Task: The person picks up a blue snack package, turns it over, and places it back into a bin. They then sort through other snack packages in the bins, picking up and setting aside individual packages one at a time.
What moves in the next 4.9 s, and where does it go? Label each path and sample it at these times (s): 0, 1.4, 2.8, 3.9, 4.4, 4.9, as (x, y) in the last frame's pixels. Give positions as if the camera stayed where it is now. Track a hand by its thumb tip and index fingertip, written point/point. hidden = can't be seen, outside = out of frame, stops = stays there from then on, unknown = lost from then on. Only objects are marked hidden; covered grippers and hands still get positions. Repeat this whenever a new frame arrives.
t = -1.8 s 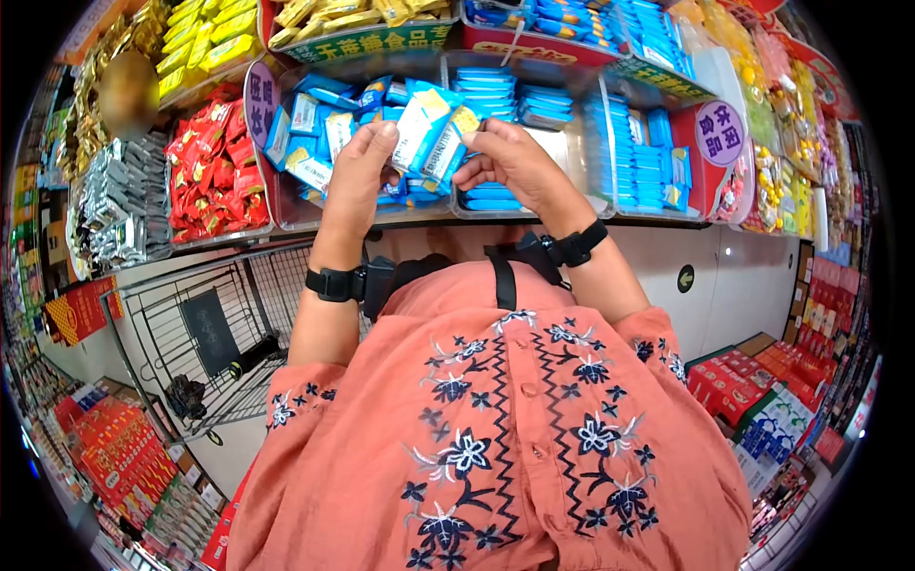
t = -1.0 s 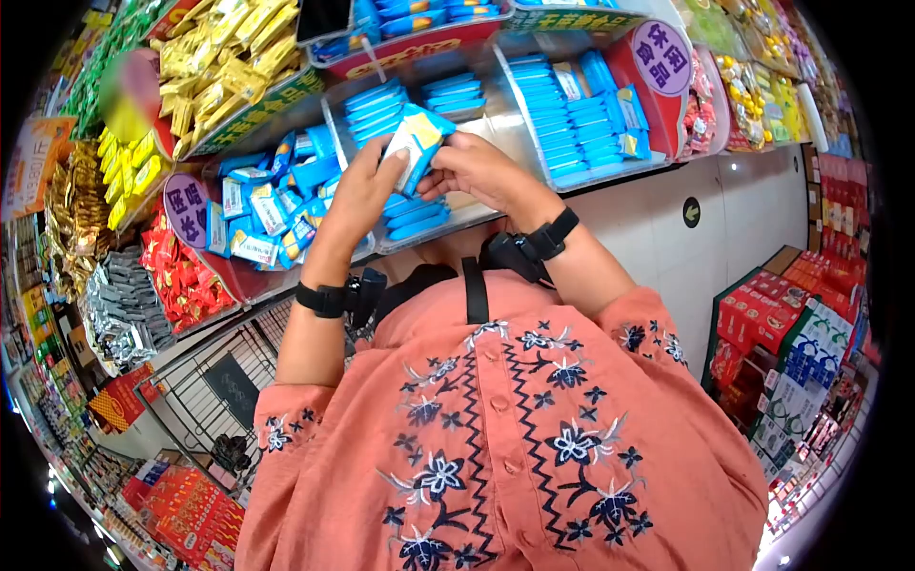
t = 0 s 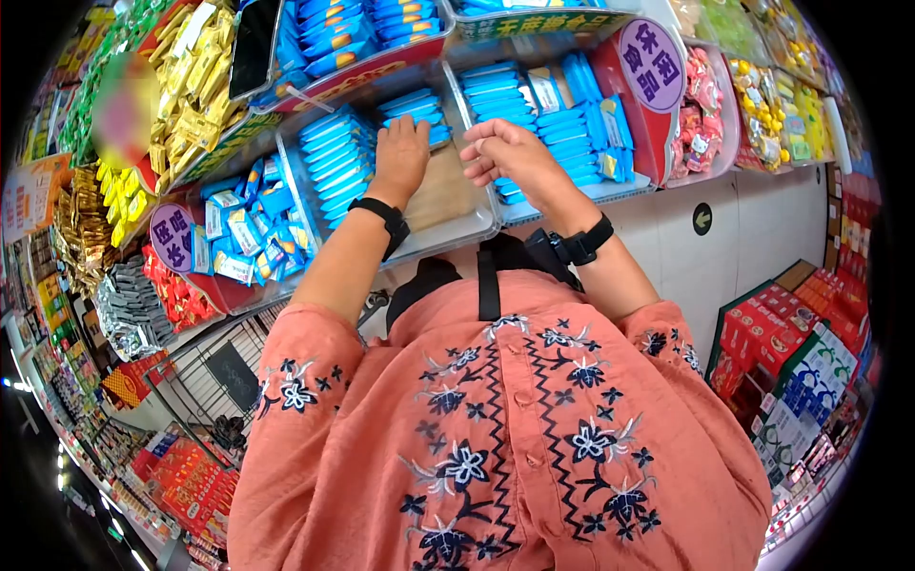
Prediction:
blue and white snack packets: (433, 134) (436, 141) (422, 153) (406, 149) stops
left hand: (423, 146)/(420, 130) (409, 151)/(400, 135) (266, 255)/(265, 250) (273, 269)/(273, 264) (272, 263)/(270, 259) (274, 256)/(273, 252)
right hand: (480, 142)/(468, 139) (438, 169)/(429, 166) (431, 145)/(435, 148) (422, 137)/(409, 128) (423, 144)/(414, 123) (424, 145)/(419, 124)

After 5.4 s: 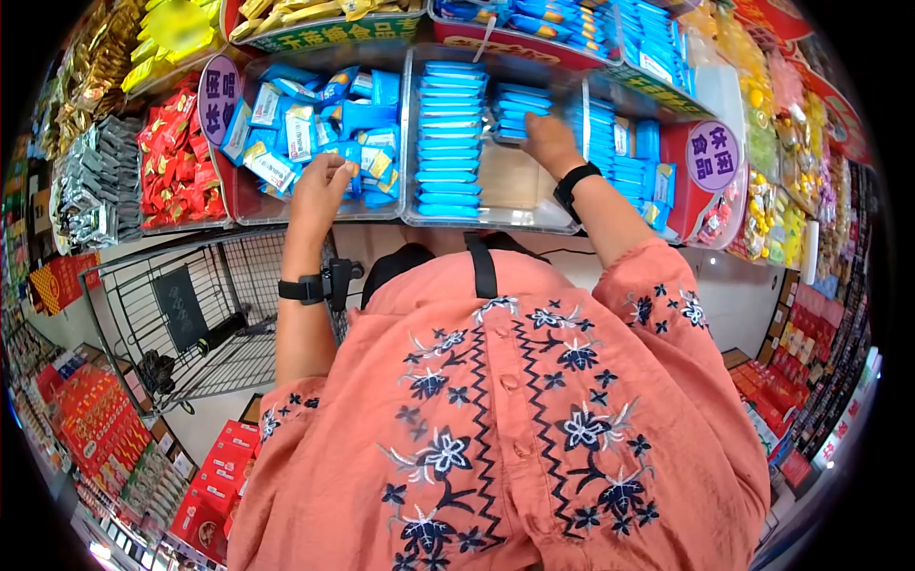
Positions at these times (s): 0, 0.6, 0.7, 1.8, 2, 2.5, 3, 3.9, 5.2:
blue and white snack packet: (270, 167) (270, 167) (270, 167) (270, 167) (270, 151) (282, 147) (334, 158) (360, 142) (522, 150)
left hand: (350, 165)/(343, 162) (336, 166)/(324, 160) (344, 168)/(320, 157) (328, 182)/(314, 162) (290, 165)/(267, 146) (289, 163)/(256, 133) (313, 176)/(305, 126) (317, 171)/(323, 145) (523, 144)/(524, 136)
right hand: (528, 141)/(532, 126) (504, 97)/(510, 103) (481, 93)/(479, 96) (409, 157)/(410, 158) (407, 156)/(408, 157) (391, 163)/(393, 163) (355, 141)/(357, 140) (380, 132)/(381, 128) (545, 162)/(540, 163)

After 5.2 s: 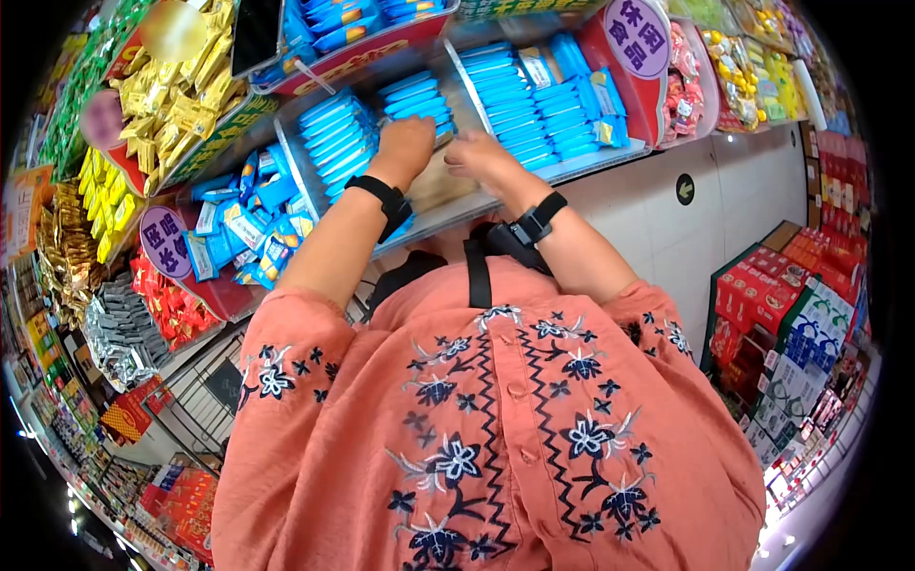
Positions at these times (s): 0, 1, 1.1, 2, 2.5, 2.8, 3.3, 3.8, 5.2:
blue and white snack packet: (439, 137) (430, 135) (420, 142) (420, 142) (420, 142) (420, 142) (420, 142) (420, 142) hidden
blue and white snack packet: hidden hidden hidden (283, 232) (240, 265) (263, 270) (267, 267) (262, 267) (351, 194)
left hand: (425, 137)/(422, 129) (412, 138)/(393, 127) (362, 142)/(344, 139) (287, 220)/(281, 216) (223, 277)/(232, 262) (238, 279)/(264, 269) (235, 280)/(251, 271) (234, 285)/(249, 279) (315, 205)/(308, 179)
right hand: (445, 147)/(445, 149) (442, 139)/(436, 139) (435, 135)/(427, 134) (351, 185)/(346, 181) (285, 244)/(278, 217) (263, 273)/(263, 252) (273, 255)/(287, 246) (276, 250)/(289, 247) (374, 175)/(377, 176)

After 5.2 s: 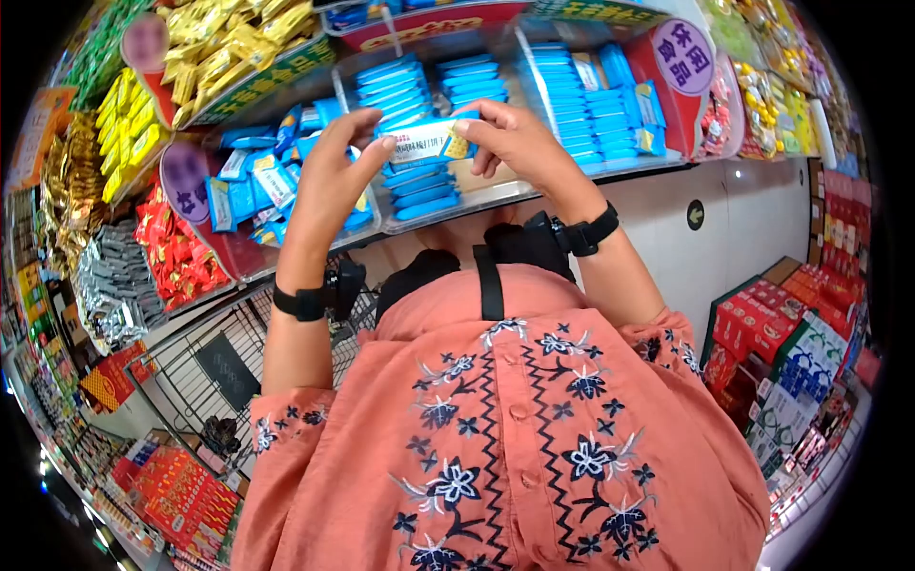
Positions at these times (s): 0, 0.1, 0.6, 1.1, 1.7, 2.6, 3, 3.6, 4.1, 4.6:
blue and white snack packet: (427, 141) (453, 133) (503, 116) (506, 114) (497, 107) (463, 136) stops
blue and white snack packet: hidden hidden hidden hidden hidden (345, 181) (330, 188) (287, 190) stops
left hand: (391, 143)/(382, 119) (431, 130)/(424, 100) (498, 122)/(488, 108) (494, 126)/(496, 117) (502, 121)/(501, 112) (343, 194)/(349, 171) (321, 202)/(314, 181) (272, 207)/(279, 195) (265, 211)/(276, 196) (271, 202)/(279, 187)
right hand: (459, 124)/(454, 130) (479, 120)/(472, 122) (553, 103)/(544, 91) (559, 104)/(547, 97) (548, 111)/(537, 108) (417, 155)/(414, 152) (404, 167)/(402, 161) (308, 169)/(314, 166) (311, 180)/(318, 178) (315, 192)/(324, 190)

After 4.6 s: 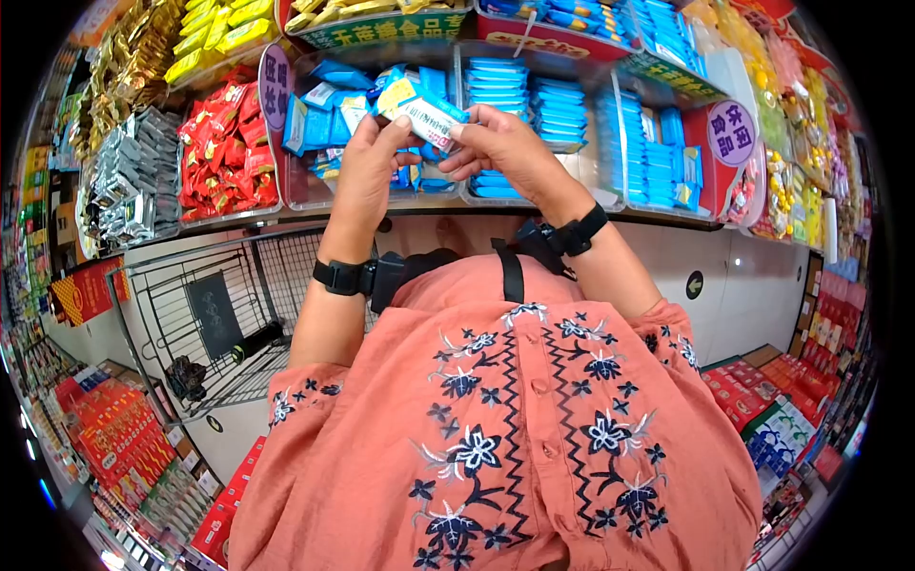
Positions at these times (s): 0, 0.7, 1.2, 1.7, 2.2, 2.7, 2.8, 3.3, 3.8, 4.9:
blue and white snack packet: (420, 114) (567, 101) (604, 123) (610, 129) (610, 134) (585, 138) (577, 144) (575, 148) (575, 150) hidden
left hand: (404, 118)/(408, 112) (566, 105)/(560, 106) (589, 94)/(588, 102) (600, 98)/(597, 110) (611, 115)/(601, 122) (586, 135)/(573, 128) (575, 142)/(568, 128) (568, 141)/(570, 136) (568, 140)/(570, 134) (370, 127)/(333, 126)
right hand: (455, 125)/(452, 131) (579, 132)/(560, 132) (629, 133)/(617, 128) (635, 140)/(621, 138) (633, 142)/(619, 139) (641, 143)/(628, 140) (643, 142)/(633, 137) (646, 134)/(632, 134) (638, 134)/(625, 135) (534, 128)/(525, 131)

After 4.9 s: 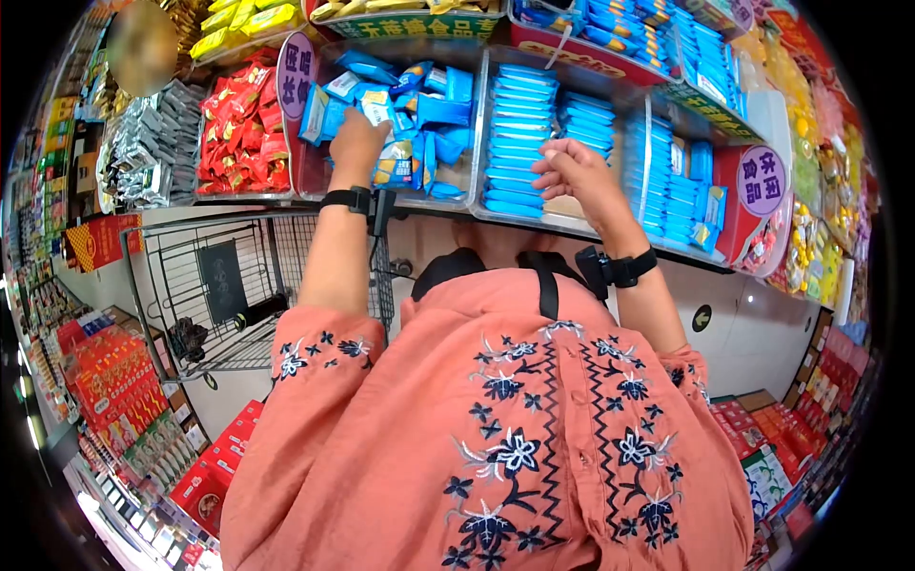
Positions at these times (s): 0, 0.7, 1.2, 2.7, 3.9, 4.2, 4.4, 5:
blue and white snack packet: (376, 110) (372, 108) (459, 99) (683, 132) (659, 122) (625, 111) (614, 110) (602, 111)
left hand: (389, 125)/(352, 119) (361, 122)/(365, 126) (403, 106)/(414, 96) (670, 137)/(654, 98) (594, 169)/(602, 126) (590, 169)/(600, 127) (586, 169)/(597, 130) (585, 162)/(595, 133)
right hand: (551, 152)/(543, 152) (499, 131)/(492, 131) (513, 81)/(498, 81) (723, 159)/(710, 125) (676, 133)/(673, 117) (641, 114)/(642, 100) (631, 115)/(626, 101) (622, 115)/(614, 105)

